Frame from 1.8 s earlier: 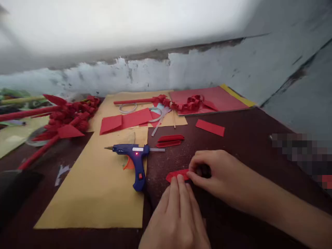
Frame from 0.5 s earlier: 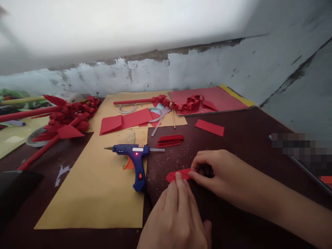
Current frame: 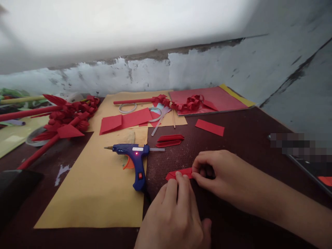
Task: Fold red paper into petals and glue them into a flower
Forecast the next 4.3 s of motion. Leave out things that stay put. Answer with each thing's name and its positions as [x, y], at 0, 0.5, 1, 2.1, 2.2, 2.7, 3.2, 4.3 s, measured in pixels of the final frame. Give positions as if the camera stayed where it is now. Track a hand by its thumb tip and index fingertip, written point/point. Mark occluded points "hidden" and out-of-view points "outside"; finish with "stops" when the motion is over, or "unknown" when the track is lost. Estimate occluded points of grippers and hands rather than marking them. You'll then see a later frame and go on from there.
folded red paper petal: [180, 174] [180, 173] [185, 173] [183, 178] [184, 178] [183, 179] [185, 182] [183, 182]
left hand: [202, 209]/[190, 176] [203, 209]/[191, 174] [200, 207]/[195, 173] [170, 182]/[173, 198] [170, 178]/[172, 191] [174, 175]/[177, 181] [178, 185]/[182, 190] [169, 184]/[175, 190]
right hand: [197, 174]/[198, 181] [197, 175]/[198, 181] [203, 176]/[206, 183] [194, 175]/[195, 184] [194, 175]/[191, 182] [192, 174]/[189, 183] [199, 185]/[197, 193] [200, 183]/[200, 190]

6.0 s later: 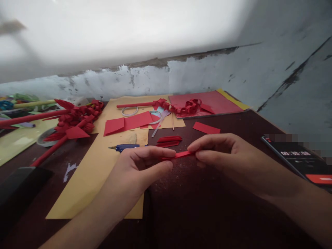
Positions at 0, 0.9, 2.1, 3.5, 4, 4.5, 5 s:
folded red paper petal: [181, 155] [183, 142] [174, 146] [184, 161] [180, 158] [181, 154] [182, 153]
folded red paper petal: [168, 144] [168, 145] [173, 149] [185, 163] [180, 159] hidden hidden
left hand: [173, 162]/[174, 153] [157, 142]/[158, 147] [158, 148]/[165, 146] [181, 178]/[180, 166] [175, 163]/[176, 159] [172, 159]/[174, 156] [170, 155]/[172, 151]
right hand: [192, 153]/[188, 153] [195, 140]/[195, 142] [189, 147]/[188, 146] [190, 152]/[187, 148] [189, 161]/[193, 155] [189, 161]/[189, 152] [190, 156]/[191, 152]

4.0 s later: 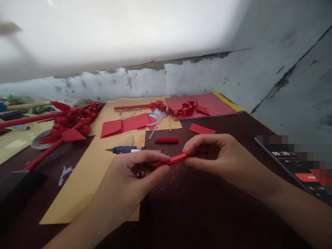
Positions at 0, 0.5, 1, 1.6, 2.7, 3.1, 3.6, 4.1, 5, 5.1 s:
folded red paper petal: [174, 160] [175, 156] [176, 155] [172, 155] [175, 162] [176, 168] [176, 166] [174, 164] [172, 160] [171, 160]
left hand: [169, 165]/[170, 161] [166, 161]/[168, 158] [164, 157]/[167, 153] [161, 158]/[165, 152] [171, 165]/[171, 161] [174, 172]/[176, 168] [176, 170]/[175, 167] [171, 169]/[174, 162] [166, 164]/[168, 158] [164, 163]/[167, 158]
right hand: [183, 162]/[187, 156] [182, 162]/[183, 154] [184, 158]/[185, 154] [186, 154]/[188, 154] [179, 171]/[180, 164] [178, 182]/[177, 169] [176, 176]/[177, 169] [178, 171]/[175, 163] [181, 163]/[177, 158] [185, 161]/[178, 155]

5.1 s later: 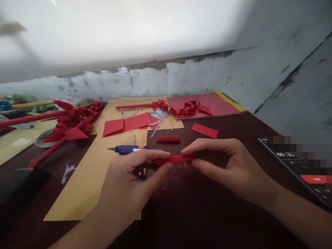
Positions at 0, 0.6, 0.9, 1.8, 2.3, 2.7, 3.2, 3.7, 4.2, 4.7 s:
folded red paper petal: [174, 159] [174, 155] [174, 151] [175, 148] [176, 147] [176, 151] [176, 152] [175, 154] [177, 156] [177, 156]
left hand: [167, 163]/[171, 157] [166, 159]/[168, 152] [162, 155]/[163, 149] [158, 151]/[158, 143] [160, 154]/[157, 140] [159, 152]/[161, 152] [163, 156]/[163, 154] [164, 159]/[165, 152] [168, 161]/[169, 157] [169, 161]/[169, 156]
right hand: [188, 161]/[181, 155] [189, 153]/[183, 152] [190, 150]/[185, 148] [192, 147]/[188, 146] [192, 148]/[188, 146] [192, 151]/[189, 150] [188, 153]/[187, 151] [189, 153]/[187, 150] [186, 158]/[186, 153] [186, 157]/[186, 153]

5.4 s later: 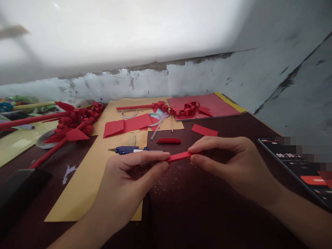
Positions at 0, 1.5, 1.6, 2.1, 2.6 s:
folded red paper petal: [178, 156] [180, 164] [179, 164] [178, 163] [178, 174]
left hand: [166, 161]/[170, 156] [171, 168]/[177, 164] [172, 170]/[176, 164] [169, 166]/[170, 167] [174, 175]/[176, 177]
right hand: [187, 154]/[188, 152] [188, 162]/[184, 161] [187, 161]/[186, 160] [184, 163]/[184, 161] [183, 175]/[184, 178]

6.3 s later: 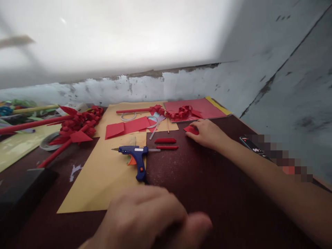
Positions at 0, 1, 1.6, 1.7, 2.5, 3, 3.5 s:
flat red paper rectangle: [192, 129] [192, 133] [188, 130] [188, 130] [189, 130] [190, 139] [165, 152]
left hand: [195, 209]/[173, 230] [162, 158]/[154, 174] [162, 158]/[154, 173] [162, 158]/[154, 173] [162, 157]/[154, 173] [163, 160]/[164, 164] [170, 164]/[165, 144]
right hand: [187, 131]/[189, 126] [180, 132]/[178, 129] [176, 133]/[176, 130] [177, 133]/[177, 130] [179, 134]/[181, 133] [187, 132]/[183, 130] [165, 147]/[170, 141]

